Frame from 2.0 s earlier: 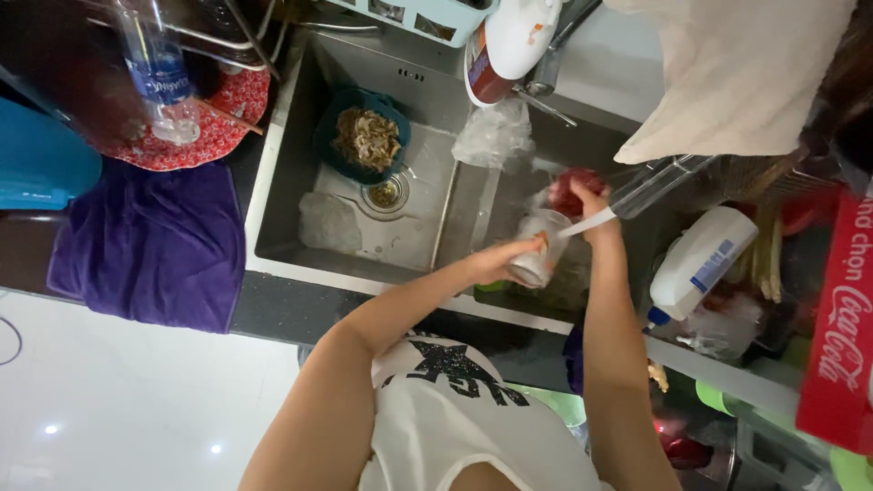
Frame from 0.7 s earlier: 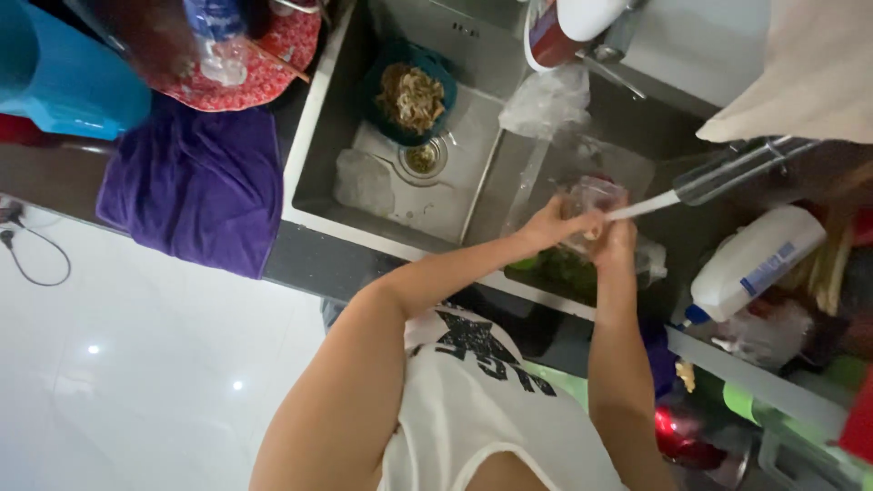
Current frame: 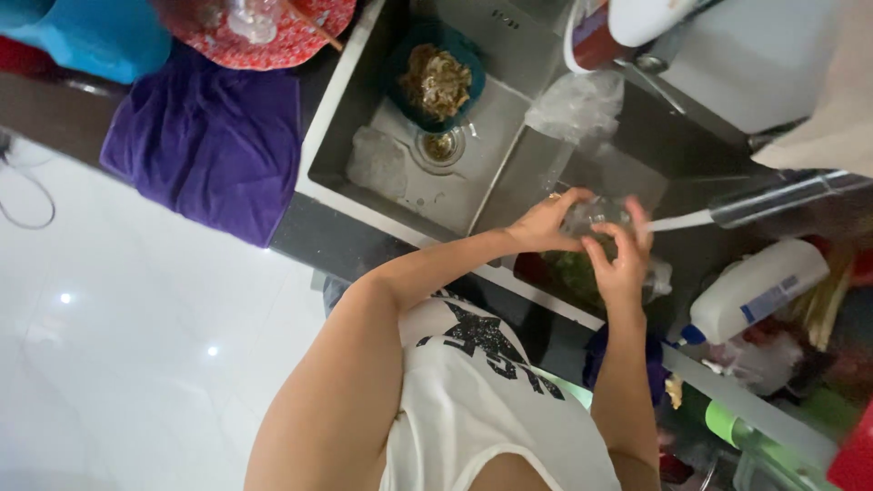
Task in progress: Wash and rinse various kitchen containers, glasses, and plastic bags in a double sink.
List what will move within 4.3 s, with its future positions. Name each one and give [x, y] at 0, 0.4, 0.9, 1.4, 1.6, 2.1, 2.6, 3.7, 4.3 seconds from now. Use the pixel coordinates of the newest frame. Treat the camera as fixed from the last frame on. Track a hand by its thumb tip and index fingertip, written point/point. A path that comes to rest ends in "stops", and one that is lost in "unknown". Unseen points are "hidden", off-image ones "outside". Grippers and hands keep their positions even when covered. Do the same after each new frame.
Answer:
clear glass jar with orange sticker: [597, 218] [595, 219] [590, 230] [583, 224] [590, 215] [572, 227] [598, 227] [511, 221] [675, 223]
small clear plastic bag: [379, 161] [379, 161] [392, 139] [537, 154] [583, 153] [490, 195] [412, 189] [551, 273] [711, 463]
left hand: [583, 248]/[589, 192] [467, 178]/[456, 164] [422, 169]/[415, 169] [526, 119]/[517, 110] [538, 126]/[529, 115] [460, 170]/[454, 163] [398, 170]/[389, 175] [480, 237]/[481, 231] [577, 398]/[594, 395]
right hand: [587, 238]/[600, 224] [595, 225]/[610, 230] [592, 222]/[615, 236] [590, 214]/[603, 214] [593, 211]/[597, 215] [582, 213]/[588, 212] [591, 218]/[614, 210] [551, 229]/[529, 223] [653, 215]/[672, 209]

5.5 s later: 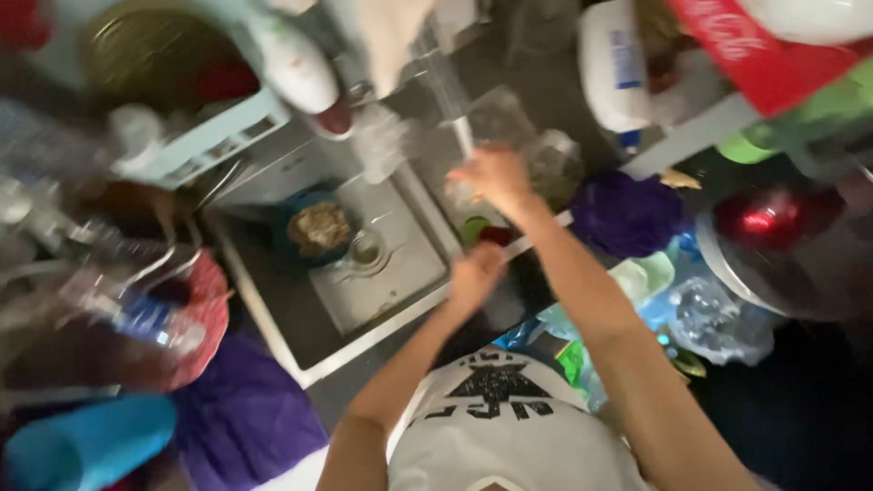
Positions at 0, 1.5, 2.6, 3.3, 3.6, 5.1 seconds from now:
clear glass jar with orange sticker: [472, 184] [470, 195] [500, 199] [385, 262] [394, 256] [395, 265]
small container with green lid: [475, 229] hidden hidden [495, 177] [491, 180] [474, 174]
left hand: [501, 260]/[503, 255] [484, 203]/[454, 175] [461, 189]/[495, 189] [399, 283]/[372, 251] [404, 278]/[385, 240] [436, 168]/[454, 168]
right hand: [449, 176]/[472, 163] [474, 162]/[472, 147] [471, 237]/[472, 212] [491, 186]/[492, 184] [486, 183]/[488, 180] [452, 211]/[444, 180]

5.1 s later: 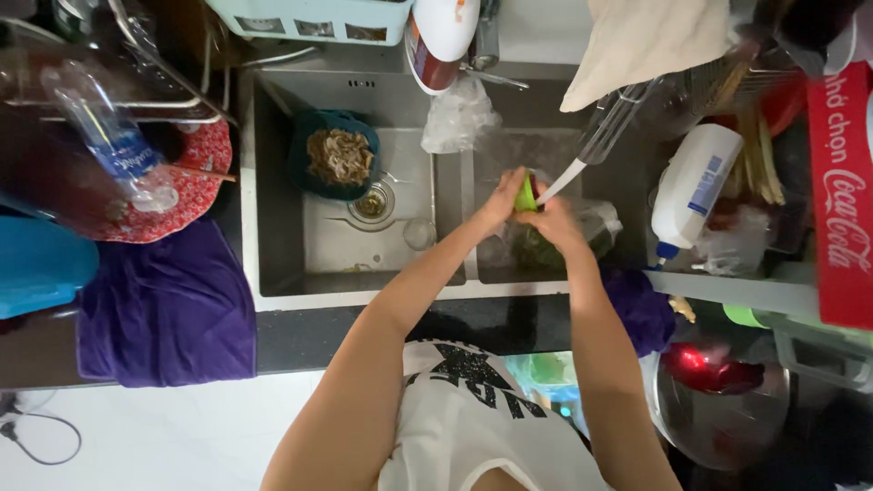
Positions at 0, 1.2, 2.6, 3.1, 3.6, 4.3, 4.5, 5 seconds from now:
red lid: hidden hidden [514, 255] [531, 238] stops
small container with green lid: [527, 194] [545, 186] [459, 272] [222, 203] [137, 229] [121, 216] stops
left hand: [516, 170]/[525, 179] [563, 191]/[553, 186] [448, 241]/[464, 256] [203, 198]/[212, 192] [103, 233]/[123, 226] [174, 206]/[136, 202] [214, 153]/[190, 126] [211, 122]/[197, 109]
right hand: [516, 214]/[524, 184] [527, 207]/[531, 200] [505, 242]/[507, 238] [527, 218]/[530, 217] [531, 208]/[530, 209] [523, 222]/[532, 213] [521, 223]/[531, 216] [524, 221]/[537, 207]

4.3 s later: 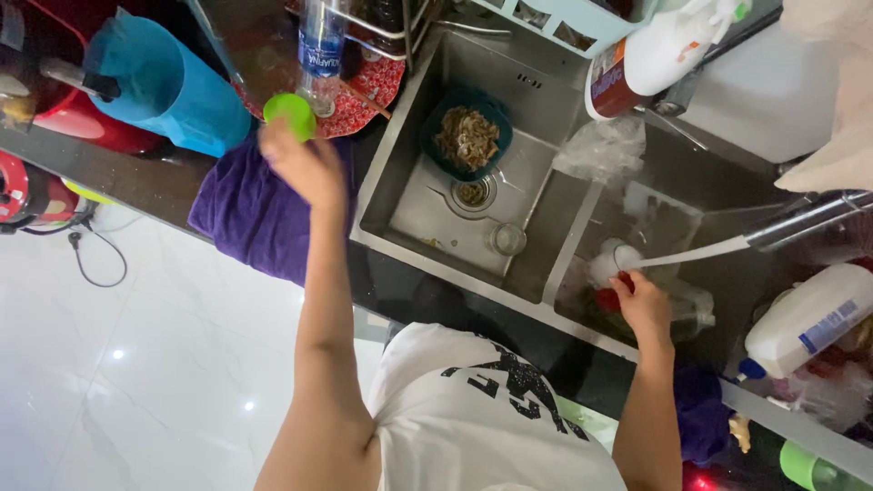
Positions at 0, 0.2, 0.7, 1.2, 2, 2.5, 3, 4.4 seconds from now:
red lid: [612, 295] [607, 293] [610, 293] [604, 296] [635, 303] [610, 306] [622, 311] [625, 265]
left hand: [316, 125]/[290, 108] [367, 92]/[361, 60] [370, 63]/[364, 46] [428, 160]/[440, 137] [507, 260]/[536, 237] [577, 262]/[580, 250] [642, 256]/[633, 252] [621, 244]/[616, 262]
right hand: [611, 278]/[622, 272] [607, 277]/[618, 274] [609, 276]/[625, 268] [605, 280]/[614, 278] [652, 284]/[641, 287] [632, 282]/[626, 283] [645, 290]/[655, 282] [620, 267]/[645, 239]

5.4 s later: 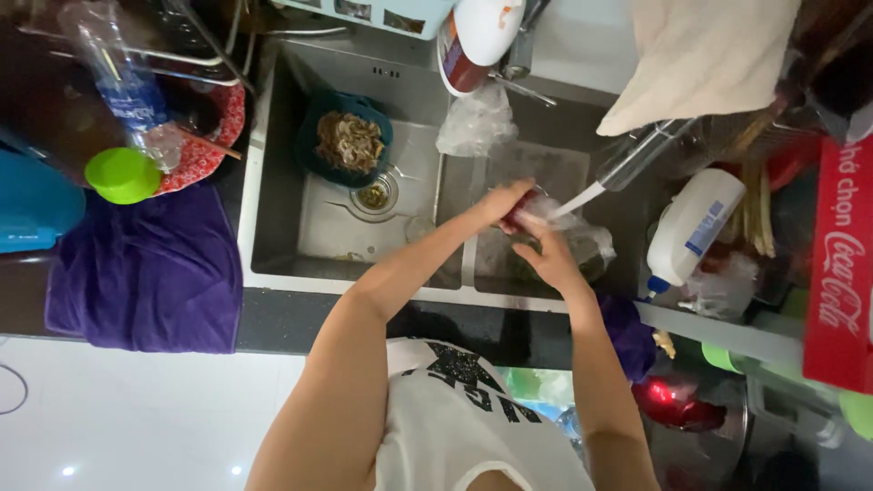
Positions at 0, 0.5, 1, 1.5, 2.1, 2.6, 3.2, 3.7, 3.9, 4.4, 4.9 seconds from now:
clear glass jar with orange sticker: [420, 230] [420, 230] [420, 230] [420, 230] [420, 230] [420, 230] [420, 230] [425, 222] [435, 219] [456, 220] [508, 242]
red lid: [520, 213] [511, 209] [534, 215] [525, 217] [534, 215] [548, 233] [486, 263] stops
clear plastic jar: [540, 214] [530, 212] [521, 213] [510, 224] [512, 218] [511, 206] [531, 206] [539, 206] [551, 214] [572, 224] [606, 240]
left hand: [530, 182]/[536, 198] [514, 179]/[522, 195] [513, 179]/[514, 183] [519, 194]/[521, 209] [517, 196]/[517, 206] [497, 177]/[514, 211] [506, 212]/[509, 213] [415, 244]/[439, 215] [424, 242]/[441, 210] [442, 228]/[441, 190] [483, 235]/[479, 188]
right hand: [518, 243]/[519, 216] [509, 233]/[506, 212] [544, 212]/[559, 194] [525, 224]/[520, 200] [521, 218]/[526, 189] [525, 236]/[541, 209] [529, 213]/[569, 184] [540, 194]/[556, 174] [567, 195]/[543, 196] [587, 200]/[555, 199] [586, 205]/[603, 201]

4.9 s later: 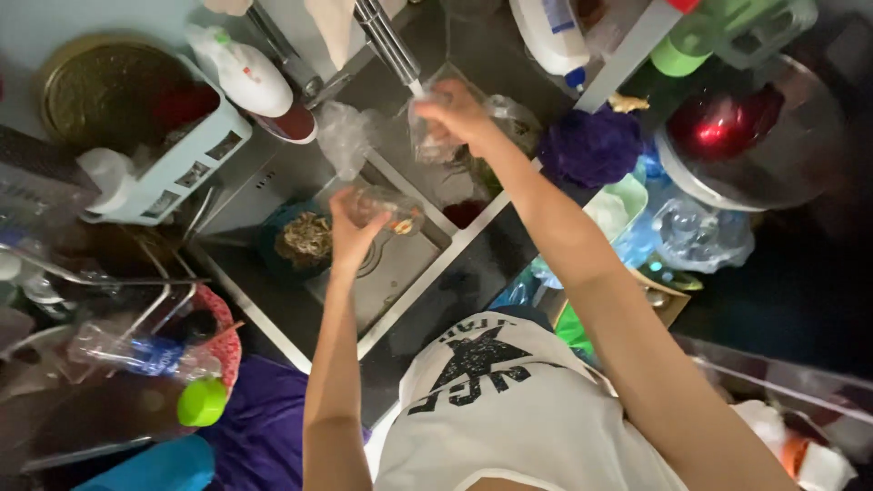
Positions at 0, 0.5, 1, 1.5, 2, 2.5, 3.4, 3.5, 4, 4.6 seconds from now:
clear glass jar with orange sticker: [385, 211] [409, 201] [401, 201] [401, 255] [376, 268] stops
red lid: [464, 213] [464, 213] [464, 213] [464, 213] [458, 222] [438, 206] [424, 164] [417, 165] [417, 166] [427, 166]
clear plastic jar: [435, 130] [436, 128] [442, 138] [453, 142] [466, 153] [460, 128] [426, 136] stops
left hand: [389, 216]/[353, 189] [413, 200]/[386, 174] [412, 199]/[381, 174] [398, 258]/[394, 234] [477, 173]/[471, 169] [430, 194]/[438, 182] [413, 144]/[405, 115] [417, 154]/[412, 113] [413, 153]/[398, 128] [408, 163]/[388, 131]
right hand: [415, 113]/[434, 89] [438, 92]/[424, 112] [454, 100]/[434, 118] [473, 109]/[460, 125] [495, 118]/[480, 135] [489, 103]/[477, 119] [443, 116]/[421, 129] [440, 118]/[415, 128] [436, 125]/[411, 136] [442, 116]/[417, 127]

